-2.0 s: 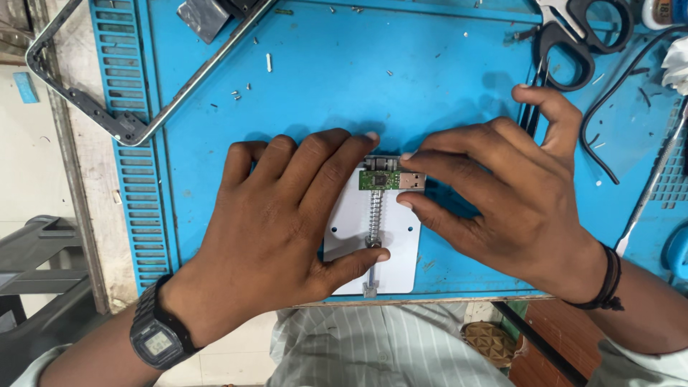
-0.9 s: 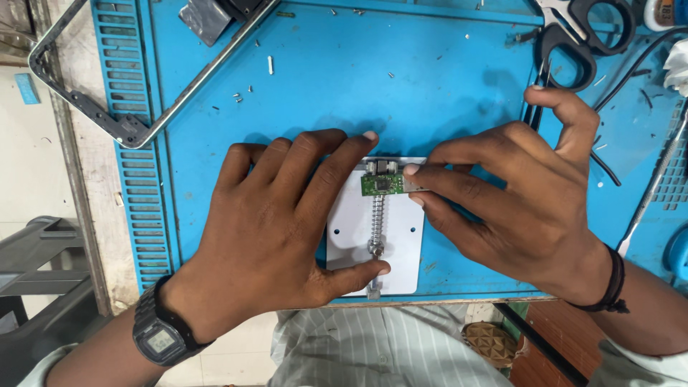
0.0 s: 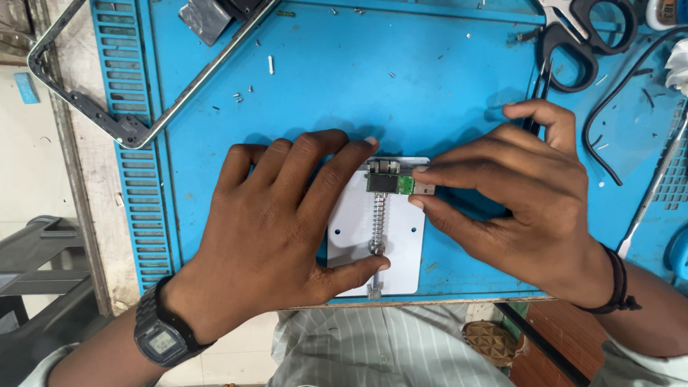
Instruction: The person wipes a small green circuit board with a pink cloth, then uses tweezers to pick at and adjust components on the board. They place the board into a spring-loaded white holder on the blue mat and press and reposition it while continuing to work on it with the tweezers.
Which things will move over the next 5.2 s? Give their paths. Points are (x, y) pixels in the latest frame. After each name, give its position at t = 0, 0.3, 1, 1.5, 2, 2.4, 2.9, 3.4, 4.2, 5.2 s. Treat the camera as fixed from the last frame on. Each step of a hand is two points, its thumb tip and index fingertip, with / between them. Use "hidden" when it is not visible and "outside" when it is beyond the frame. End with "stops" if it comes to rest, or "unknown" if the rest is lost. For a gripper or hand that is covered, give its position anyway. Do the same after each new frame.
left hand: (386, 262)/(363, 143) (385, 262)/(363, 143) (385, 263)/(363, 145) (383, 242)/(361, 147) (382, 257)/(363, 159) (385, 267)/(363, 158) (385, 268)/(360, 159) (385, 262)/(360, 149) stops
right hand: (414, 206)/(424, 182) (415, 203)/(425, 181) (418, 203)/(422, 184) (421, 190)/(428, 179) (417, 203)/(424, 183) (419, 203)/(429, 186) (414, 200)/(423, 188) stops

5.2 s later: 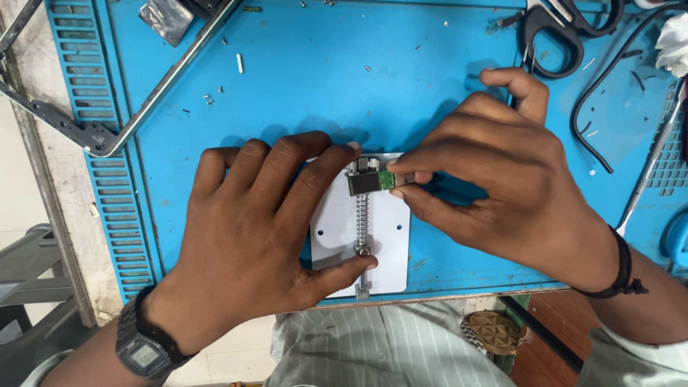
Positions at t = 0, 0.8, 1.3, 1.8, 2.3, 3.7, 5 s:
left hand: (372, 260)/(344, 148) (372, 255)/(338, 176) (371, 252)/(340, 177) (370, 232)/(343, 173) (365, 223)/(344, 175) (385, 255)/(347, 141) (371, 225)/(341, 171)
right hand: (403, 194)/(404, 175) (404, 190)/(411, 179) (393, 203)/(407, 172) (390, 201)/(408, 172) (390, 201)/(409, 171) (378, 235)/(373, 237) (384, 235)/(388, 225)

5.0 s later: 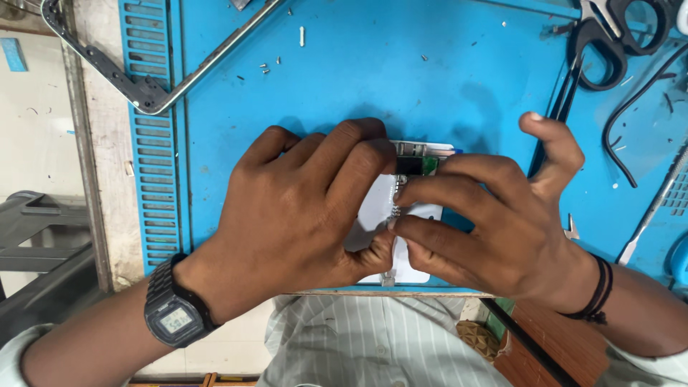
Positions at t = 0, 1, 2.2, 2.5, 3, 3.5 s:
left hand: (397, 217)/(374, 160) (394, 217)/(368, 139) (368, 207)/(370, 124) (362, 211)/(370, 128) (386, 238)/(381, 133) (397, 228)/(384, 138)
right hand: (402, 230)/(409, 220) (395, 232)/(427, 222) (417, 220)/(435, 215) (408, 223)/(422, 216) (439, 225)/(466, 213) (419, 221)/(432, 208)

